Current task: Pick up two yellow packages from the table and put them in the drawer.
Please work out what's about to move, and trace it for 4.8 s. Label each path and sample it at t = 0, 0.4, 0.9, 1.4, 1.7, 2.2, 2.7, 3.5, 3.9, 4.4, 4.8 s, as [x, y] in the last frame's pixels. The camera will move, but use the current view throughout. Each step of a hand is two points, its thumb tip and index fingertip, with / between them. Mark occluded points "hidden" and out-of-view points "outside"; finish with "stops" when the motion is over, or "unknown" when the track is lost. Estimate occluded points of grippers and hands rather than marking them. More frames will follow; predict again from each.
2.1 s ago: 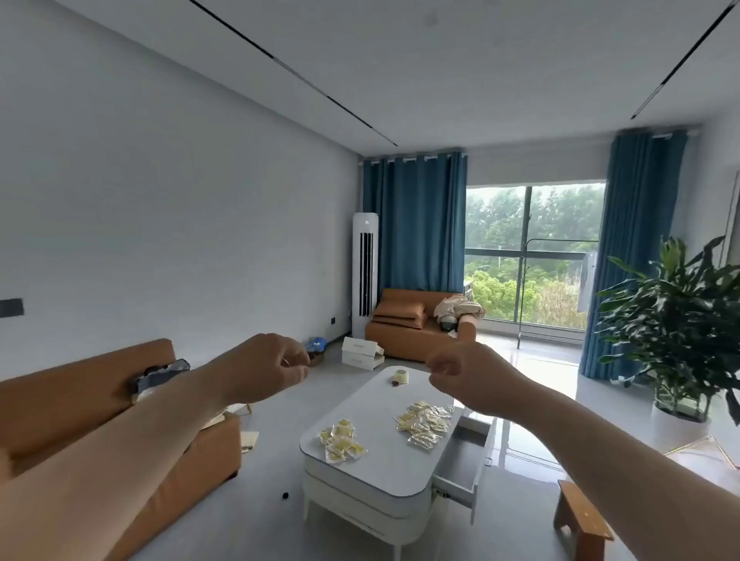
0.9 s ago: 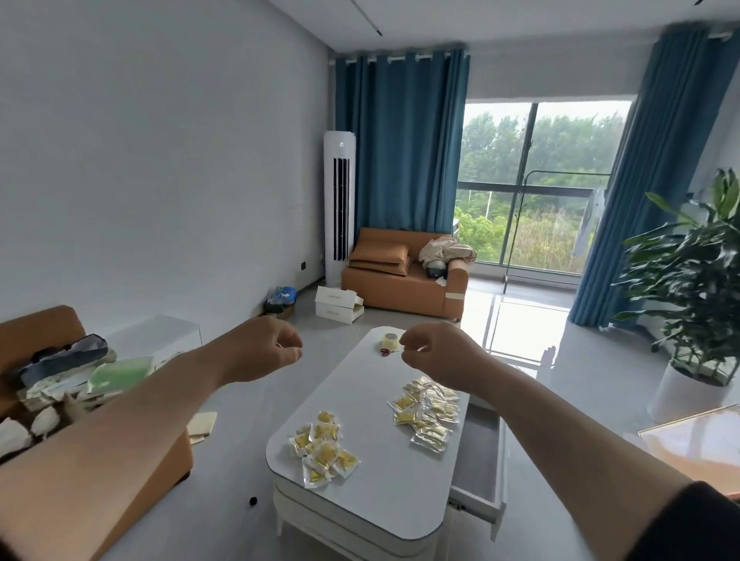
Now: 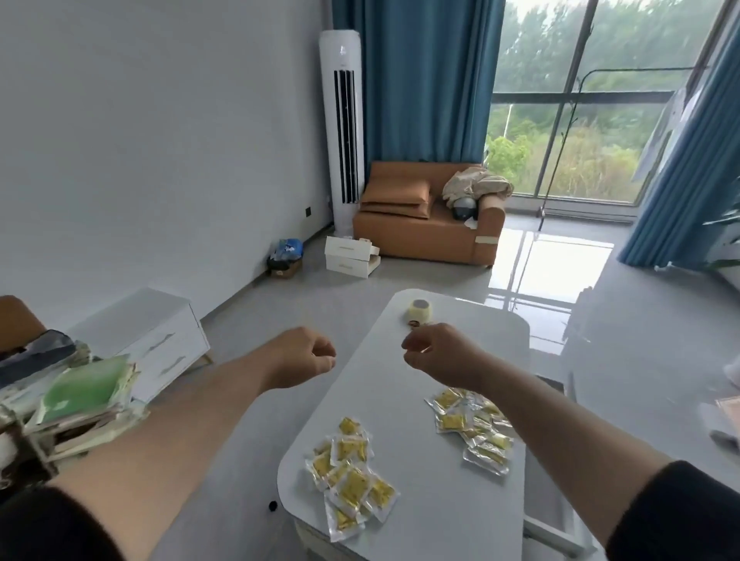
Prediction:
yellow package in clear wrapper: [353, 487] [353, 487] [353, 487] [354, 486] [353, 484] [331, 470] [307, 474] [304, 478] [313, 472] [326, 396] [360, 410]
yellow package in clear wrapper: [380, 494] [380, 494] [380, 494] [380, 494] [377, 491] [372, 487] [373, 484] [367, 498] [374, 472] [384, 398] [435, 426]
left hand: [333, 359]/[335, 355] [326, 383]/[329, 384] [338, 457]/[342, 461] [360, 480]/[342, 462] [357, 479]/[341, 463] [335, 468]/[331, 458] [312, 472]/[308, 462] [309, 475]/[303, 465] [313, 469]/[312, 460] [323, 396]/[325, 389] [356, 409]/[361, 403]
right hand: [406, 355]/[402, 348] [371, 383]/[371, 380] [376, 458]/[374, 456] [372, 472]/[372, 470] [374, 471]/[375, 470] [367, 487]/[379, 473] [366, 476]/[371, 473] [358, 495]/[377, 490] [369, 468]/[368, 462] [379, 399]/[379, 393] [427, 426]/[429, 419]

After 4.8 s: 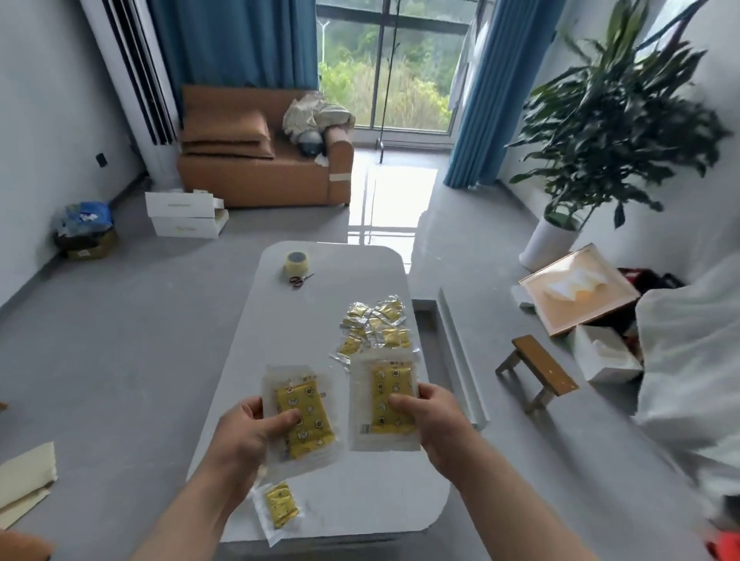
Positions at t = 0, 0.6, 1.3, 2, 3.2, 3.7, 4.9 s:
yellow package in clear wrapper: [304, 416] [643, 550] [625, 349] [588, 263] [483, 265] [450, 318] [447, 361]
yellow package in clear wrapper: [391, 398] outside outside [654, 236] [487, 214] [448, 285] [439, 335]
left hand: [299, 418]/[299, 406] [655, 557]/[638, 532] [638, 346]/[615, 339] [590, 261]/[580, 261] [482, 266]/[476, 268] [449, 318]/[444, 321] [447, 360]/[439, 365]
right hand: [388, 403]/[386, 394] outside [729, 357]/[722, 353] [636, 247]/[632, 246] [477, 227]/[474, 228] [443, 293]/[440, 295] [434, 342]/[430, 343]

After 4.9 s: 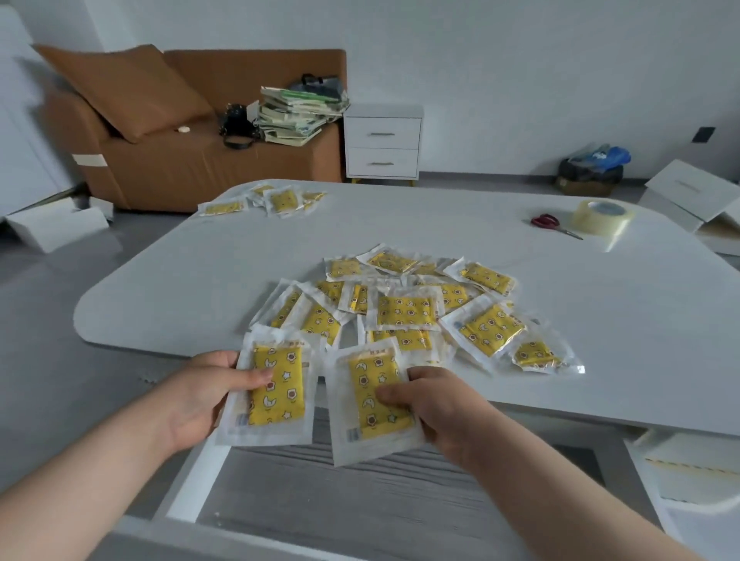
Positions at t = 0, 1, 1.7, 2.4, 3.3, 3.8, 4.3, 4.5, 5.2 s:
yellow package in clear wrapper: [276, 384] [284, 442] [279, 443] [270, 435] stops
yellow package in clear wrapper: [378, 394] [348, 449] [345, 451] [326, 445] stops
left hand: [276, 383]/[283, 372] [283, 439]/[266, 434] [270, 485]/[305, 406] [260, 464]/[283, 425] [276, 467]/[288, 421] [275, 449]/[274, 430] [275, 446]/[285, 420] [274, 429]/[286, 408] [300, 430]/[297, 431]
right hand: [373, 399]/[374, 394] [345, 450]/[355, 449] [350, 497]/[349, 414] [321, 489]/[327, 427] [317, 479]/[331, 419] [323, 459]/[332, 417] [319, 454]/[330, 411] [318, 452]/[329, 417] [347, 431]/[345, 422]

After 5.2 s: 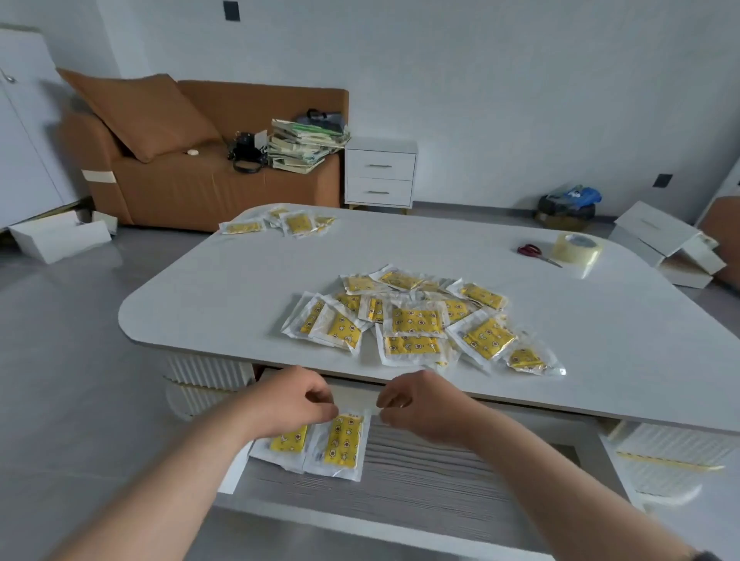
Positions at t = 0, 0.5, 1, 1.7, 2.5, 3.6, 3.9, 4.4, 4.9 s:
left hand: [340, 410]/[336, 412] [333, 391]/[337, 386] [262, 220]/[264, 223] unknown
right hand: [379, 411]/[375, 406] [380, 404]/[371, 398] [352, 215]/[342, 220] outside outside outside outside [260, 94]/[263, 105] [256, 209]/[262, 221]

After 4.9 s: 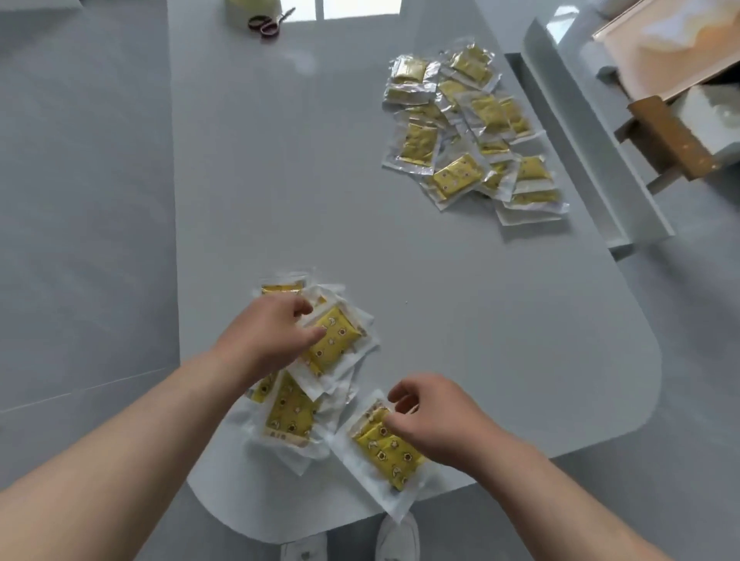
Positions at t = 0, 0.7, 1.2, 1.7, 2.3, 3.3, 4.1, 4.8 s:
yellow package in clear wrapper: [331, 337] [332, 336] [337, 328] [345, 327] [354, 323] [161, 369] [88, 347] hidden
yellow package in clear wrapper: [386, 448] [389, 438] [405, 426] [410, 420] [414, 416] [293, 407] [325, 340] hidden
left hand: [326, 328]/[311, 309] [340, 348]/[313, 307] [338, 337]/[311, 315] [334, 337]/[318, 312] [338, 331]/[332, 315] [167, 358]/[170, 346] [104, 334]/[106, 319] unknown
right hand: [387, 409]/[386, 394] [393, 429]/[410, 419] [406, 421]/[414, 419] [412, 417]/[417, 415] [416, 412]/[419, 409] [299, 402]/[318, 401] [319, 339]/[346, 302] unknown

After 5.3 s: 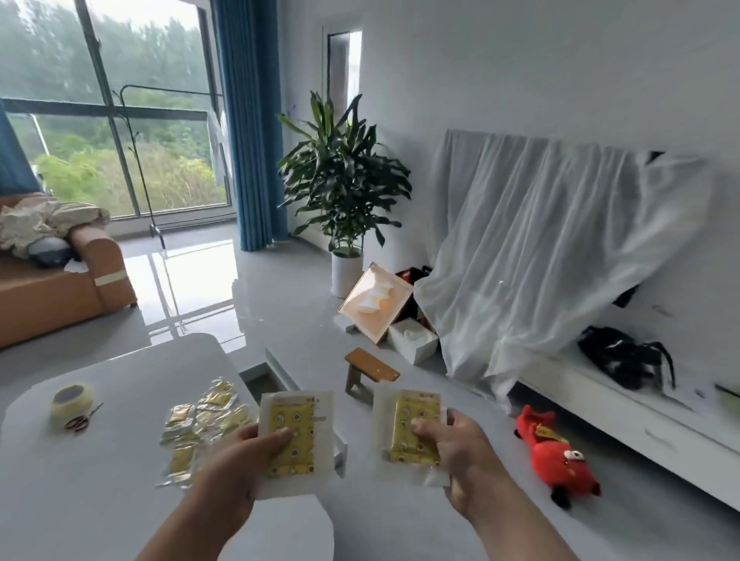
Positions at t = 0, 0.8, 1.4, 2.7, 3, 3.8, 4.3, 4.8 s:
yellow package in clear wrapper: [290, 438] [392, 310] [364, 270] [241, 288] [243, 298] [225, 394] [224, 410] [261, 390]
yellow package in clear wrapper: [415, 428] [466, 306] [418, 255] [239, 254] [223, 272] [216, 379] [214, 397] [241, 378]
left hand: [290, 438]/[294, 431] [393, 308]/[393, 307] [364, 268]/[367, 269] [244, 281]/[234, 293] [241, 297]/[238, 298] [225, 393]/[221, 394] [224, 409]/[219, 409] [262, 385]/[254, 394]
right hand: [413, 429]/[412, 418] [464, 306]/[463, 302] [417, 255]/[415, 251] [239, 254]/[234, 253] [224, 271]/[218, 272] [218, 380]/[213, 380] [216, 398]/[210, 398] [243, 378]/[237, 380]

